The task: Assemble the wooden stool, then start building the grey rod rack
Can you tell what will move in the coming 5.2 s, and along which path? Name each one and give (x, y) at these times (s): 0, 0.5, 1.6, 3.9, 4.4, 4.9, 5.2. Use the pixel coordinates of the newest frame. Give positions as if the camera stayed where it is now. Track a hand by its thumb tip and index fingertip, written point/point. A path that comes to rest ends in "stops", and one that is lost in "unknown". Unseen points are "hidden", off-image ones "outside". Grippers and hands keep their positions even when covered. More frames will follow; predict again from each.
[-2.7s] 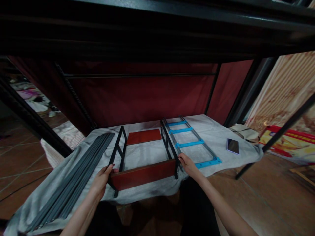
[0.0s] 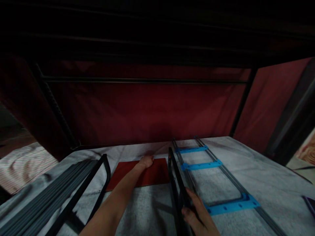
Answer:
black metal stool frame with attached wooden panel: (181, 199) (182, 199) (181, 203) (176, 204) (173, 204) (179, 212) (173, 211)
reddish-brown wooden board: (140, 174) (140, 170) (136, 176) (138, 179) (137, 179) (138, 182) (139, 182)
left hand: (154, 160)/(153, 161) (154, 156)/(153, 152) (161, 167)/(163, 163) (171, 169)/(176, 160) (169, 168)/(172, 161) (173, 170)/(178, 161) (173, 171)/(178, 162)
right hand: (186, 210)/(185, 190) (186, 208)/(184, 188) (181, 197)/(176, 186) unknown

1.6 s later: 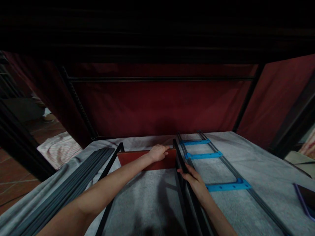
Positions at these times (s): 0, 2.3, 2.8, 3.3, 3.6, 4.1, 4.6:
black metal stool frame with attached wooden panel: (184, 178) (180, 181) (177, 180) (182, 185) (178, 186) stops
reddish-brown wooden board: (148, 160) (160, 161) (163, 161) (168, 161) (168, 162) (165, 164) (164, 163)
left hand: (168, 154)/(169, 151) (176, 155)/(180, 149) (174, 155)/(177, 149) (177, 155)/(182, 149) (178, 156)/(182, 150) (177, 158)/(181, 152) (176, 158)/(181, 152)

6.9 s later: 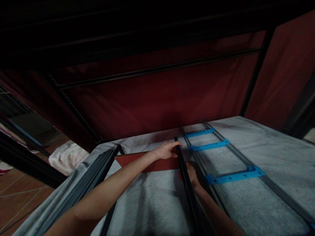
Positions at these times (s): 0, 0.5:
black metal stool frame with attached wooden panel: (187, 182) (191, 189)

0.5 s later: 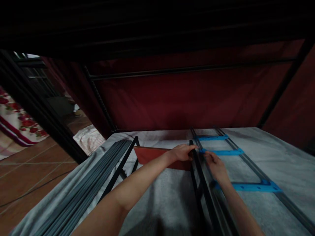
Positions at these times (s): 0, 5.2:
reddish-brown wooden board: (164, 158) (159, 166)

